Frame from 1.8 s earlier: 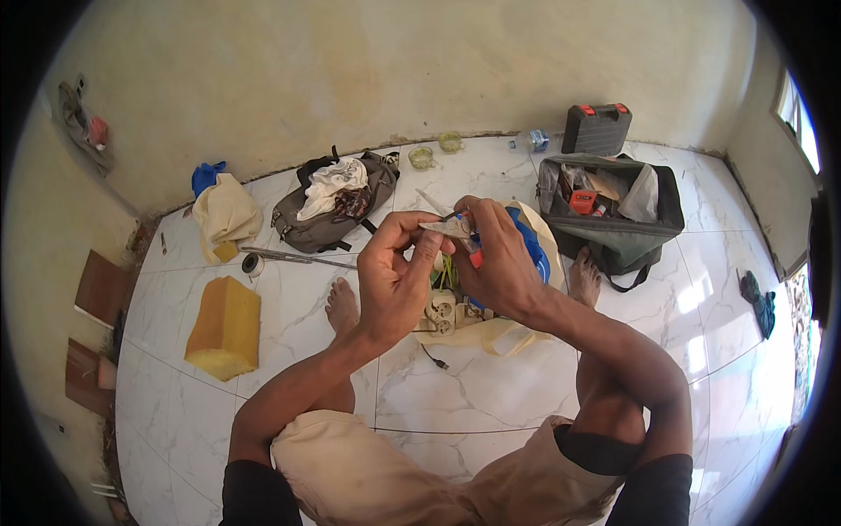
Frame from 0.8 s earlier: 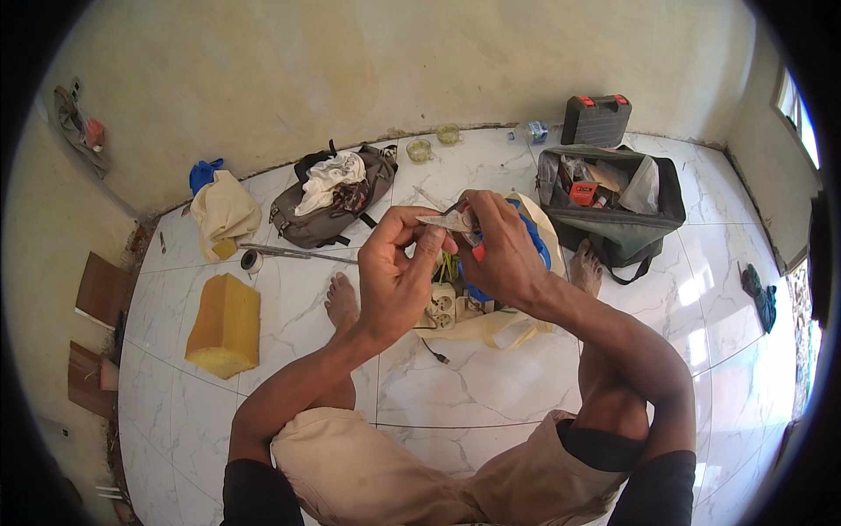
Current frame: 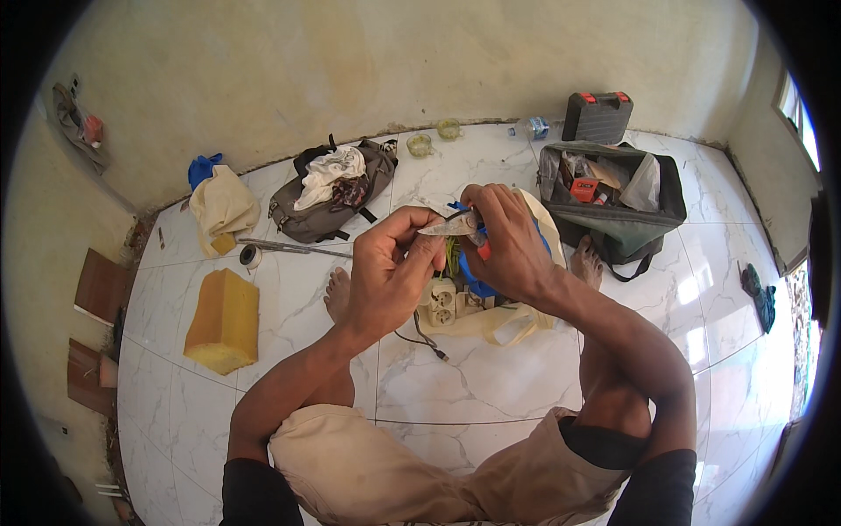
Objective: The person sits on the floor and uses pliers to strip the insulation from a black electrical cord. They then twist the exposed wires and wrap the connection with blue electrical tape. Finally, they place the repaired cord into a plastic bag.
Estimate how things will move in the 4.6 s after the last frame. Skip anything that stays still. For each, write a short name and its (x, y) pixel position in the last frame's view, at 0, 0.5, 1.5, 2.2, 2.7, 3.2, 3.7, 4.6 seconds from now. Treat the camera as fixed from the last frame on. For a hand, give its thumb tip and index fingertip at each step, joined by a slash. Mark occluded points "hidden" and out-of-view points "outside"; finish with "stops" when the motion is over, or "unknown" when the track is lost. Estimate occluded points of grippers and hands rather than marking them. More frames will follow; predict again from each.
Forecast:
red-handled scissors: (473, 231) (472, 238) (473, 235) (473, 235) (471, 234) (470, 232) (473, 234) (453, 243)
left hand: (438, 232)/(443, 232) (434, 224)/(441, 227) (437, 234)/(443, 246) (438, 233)/(446, 241) (436, 231)/(444, 233) (439, 232)/(451, 243) (436, 230)/(454, 244) (457, 236)/(419, 254)
right hand: (471, 246)/(468, 202) (454, 247)/(462, 222) (466, 244)/(459, 196) (466, 243)/(460, 203) (459, 240)/(458, 200) (466, 242)/(462, 197) (467, 246)/(466, 206) (438, 262)/(431, 256)

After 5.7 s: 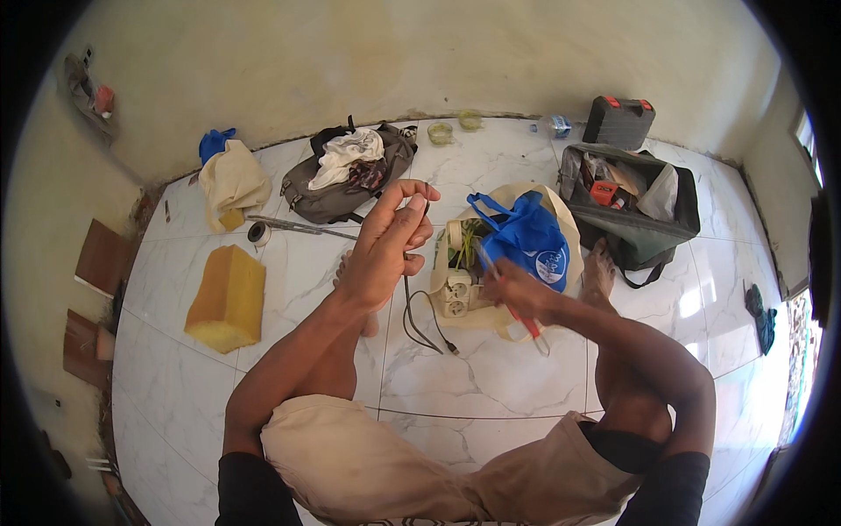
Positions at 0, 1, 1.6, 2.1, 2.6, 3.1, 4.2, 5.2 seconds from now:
red-handled scissors: (515, 305) (507, 334) (512, 327) stops
black electrical cord: (409, 305) (408, 309) (436, 310) (457, 295) (454, 294) (449, 297) (448, 283) (450, 290)
left hand: (432, 207)/(432, 201) (440, 226)/(443, 227) (459, 234)/(457, 229) (474, 230)/(472, 226) (472, 230)/(470, 224) (468, 232)/(469, 229) (452, 207)/(452, 207) (454, 215)/(455, 222)
right hand: (481, 288)/(488, 283) (507, 326)/(517, 318) (490, 220)/(480, 220) (494, 221)/(483, 218) (494, 218)/(483, 217) (493, 219)/(483, 221) (490, 211)/(479, 215) (484, 224)/(473, 224)

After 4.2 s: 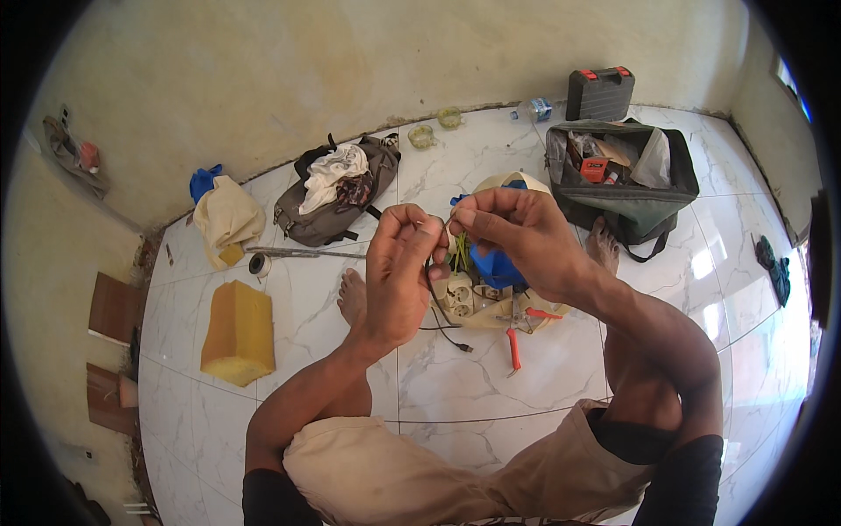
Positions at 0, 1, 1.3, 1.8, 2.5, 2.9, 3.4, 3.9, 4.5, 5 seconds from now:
red-handled scissors: (518, 325) (518, 325) (518, 325) (518, 325) (518, 325) (518, 325) (518, 325) (518, 325) (519, 335) (559, 333)
black electrical cord: (434, 297) (437, 304) (434, 299) (439, 319) (448, 310) (452, 305) (453, 304) (420, 300) (403, 318) (401, 311)
left hand: (425, 219)/(426, 218) (429, 225)/(433, 232) (427, 223)/(433, 230) (443, 222)/(441, 229) (440, 219)/(437, 234) (441, 214)/(435, 233) (444, 215)/(435, 232) (401, 214)/(406, 212) (392, 232)/(393, 223) (395, 234)/(399, 229)
right hand: (466, 216)/(457, 221) (462, 230)/(453, 231) (460, 228)/(452, 223) (467, 231)/(465, 225) (456, 236)/(475, 221) (455, 230)/(474, 212) (458, 218)/(476, 205) (475, 227)/(498, 232) (513, 355)/(536, 311) (546, 340)/(560, 342)

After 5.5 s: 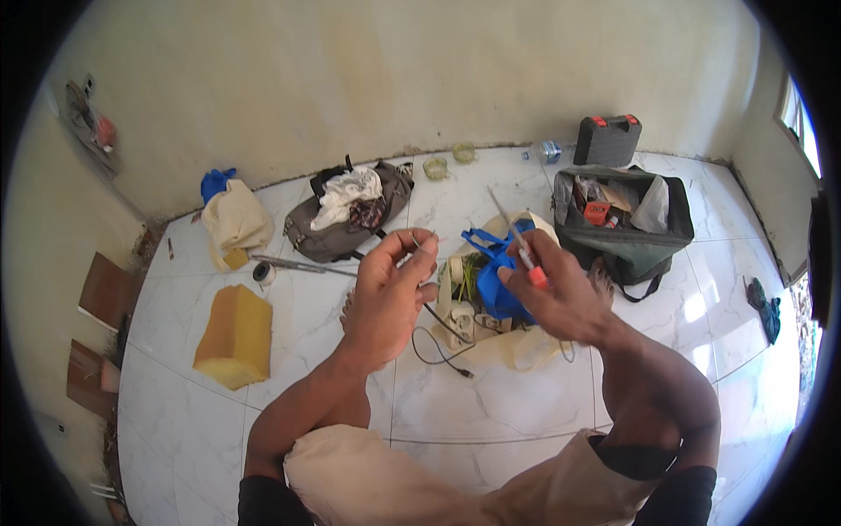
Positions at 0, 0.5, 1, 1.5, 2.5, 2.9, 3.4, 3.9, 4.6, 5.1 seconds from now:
red-handled scissors: (527, 256) (504, 255) (511, 260) (508, 257) (509, 257) (511, 257) (501, 259) (525, 240) (504, 263) (503, 258)
black electrical cord: (436, 318) (463, 324) (472, 344) (480, 340) (483, 338) (488, 331) (466, 352) (456, 344) (472, 329) (477, 336)
left hand: (434, 245)/(433, 242) (459, 243)/(468, 242) (476, 274)/(482, 260) (482, 267)/(486, 255) (485, 265)/(488, 251) (485, 264)/(487, 247) (504, 263)/(499, 263) (480, 251)/(441, 276) (458, 248)/(458, 244) (461, 245)/(461, 250)
right hand: (510, 277)/(522, 258) (505, 278)/(513, 228) (517, 276)/(523, 220) (515, 275)/(518, 224) (515, 280)/(515, 230) (515, 278)/(516, 229) (498, 282)/(503, 237) (498, 251)/(514, 233) (489, 273)/(502, 239) (500, 272)/(505, 230)

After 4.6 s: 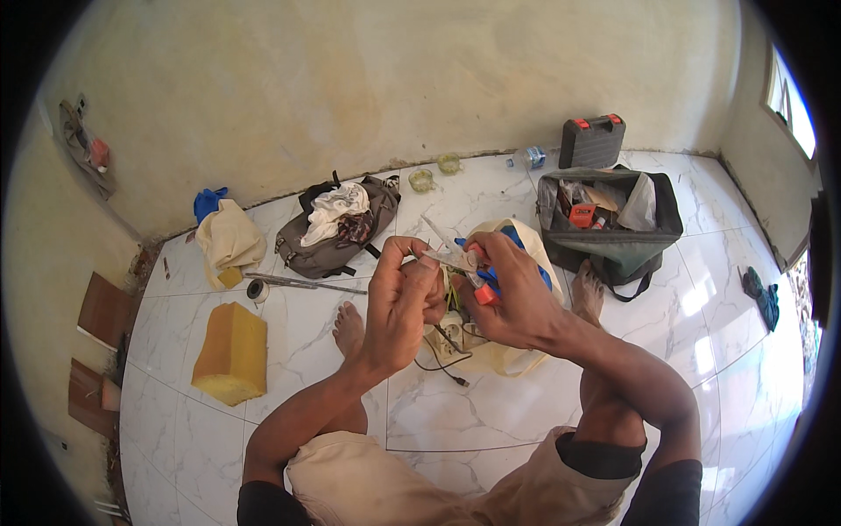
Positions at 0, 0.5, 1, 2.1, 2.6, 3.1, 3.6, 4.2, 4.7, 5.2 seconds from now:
red-handled scissors: (473, 275) (472, 270) (473, 270) (477, 269) (474, 268) (469, 270) (534, 221) (515, 242) (515, 242) (505, 250)
left hand: (429, 262)/(430, 258) (430, 259)/(432, 264) (438, 265)/(444, 266) (445, 271)/(448, 265) (441, 268)/(445, 262) (434, 265)/(435, 261) (417, 259)/(418, 268) (446, 273)/(440, 284) (442, 263)/(444, 267) (434, 261)/(435, 262)
right hand: (464, 285)/(476, 251) (475, 283)/(477, 242) (482, 288)/(482, 233) (488, 286)/(486, 234) (480, 287)/(480, 242) (462, 283)/(473, 246) (505, 228)/(514, 223) (467, 269)/(476, 256) (466, 264)/(476, 260) (476, 268)/(485, 261)

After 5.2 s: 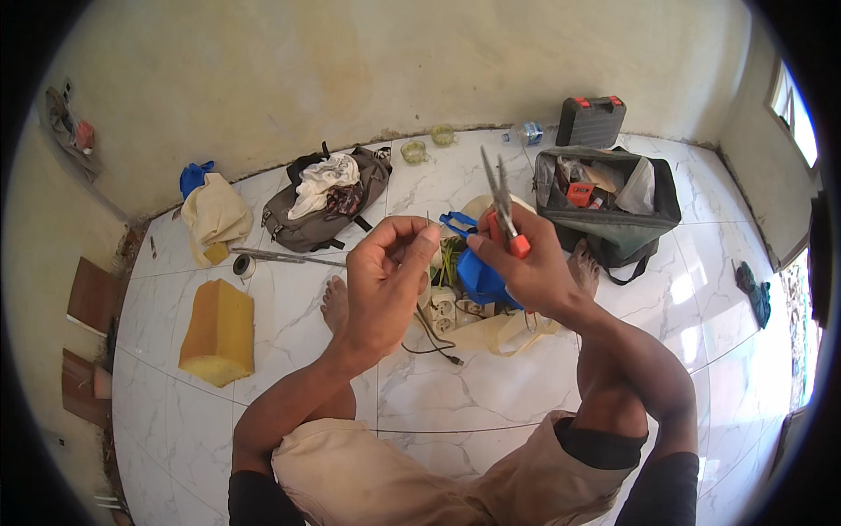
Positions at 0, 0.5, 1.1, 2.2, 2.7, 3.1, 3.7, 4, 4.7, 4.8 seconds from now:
red-handled scissors: (507, 225) (486, 243) (478, 247) (479, 247) (479, 247) (482, 247) (482, 247) (482, 247) (473, 247) (474, 248)
black electrical cord: (428, 327) (432, 320) (439, 324) (440, 323) (438, 327) (435, 333) (434, 334) (434, 334) (443, 317) (442, 317)
left hand: (432, 234)/(433, 235) (436, 233)/(437, 232) (441, 244)/(445, 231) (444, 245)/(448, 229) (444, 248)/(450, 236) (446, 250)/(456, 242) (446, 257)/(455, 244) (448, 253)/(455, 241) (443, 234)/(447, 228) (443, 233)/(446, 226)
right hand: (477, 243)/(485, 235) (465, 256)/(480, 233) (473, 259)/(479, 221) (476, 264)/(478, 222) (481, 265)/(480, 221) (487, 263)/(483, 217) (488, 265)/(485, 219) (488, 265)/(485, 219) (450, 260)/(469, 237) (446, 263)/(464, 244)

